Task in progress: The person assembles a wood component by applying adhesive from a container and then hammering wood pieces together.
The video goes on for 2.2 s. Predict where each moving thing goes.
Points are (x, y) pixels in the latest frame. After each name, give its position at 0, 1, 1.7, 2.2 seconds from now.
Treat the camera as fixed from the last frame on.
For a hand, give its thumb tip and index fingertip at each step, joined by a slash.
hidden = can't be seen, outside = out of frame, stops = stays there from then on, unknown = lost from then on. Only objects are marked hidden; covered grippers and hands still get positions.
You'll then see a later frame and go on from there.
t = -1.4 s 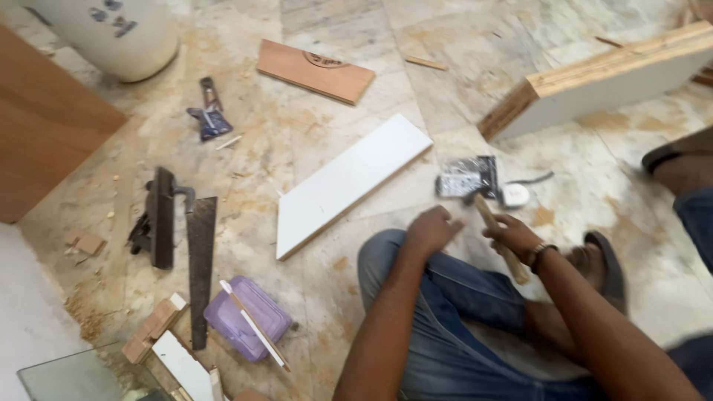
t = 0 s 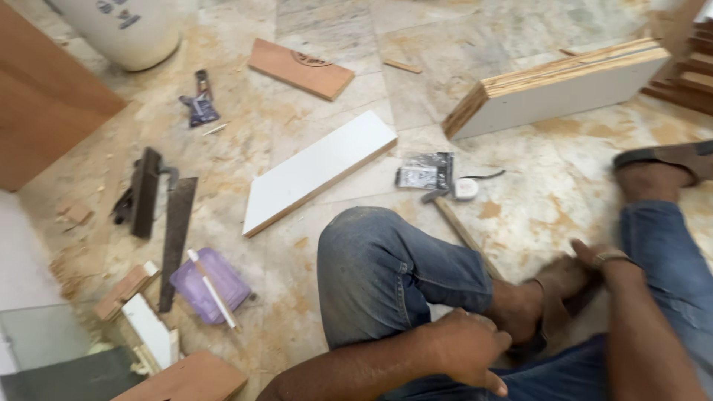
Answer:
clear and black plastic packet: (424, 173) (467, 177) (457, 143) (454, 178)
left hand: (503, 397)/(493, 350) (458, 190)/(439, 182) (456, 196)/(454, 195) (466, 208)/(460, 202)
right hand: (563, 236)/(582, 250) (505, 252)/(508, 247) (470, 209)/(485, 192) (469, 207)/(472, 208)

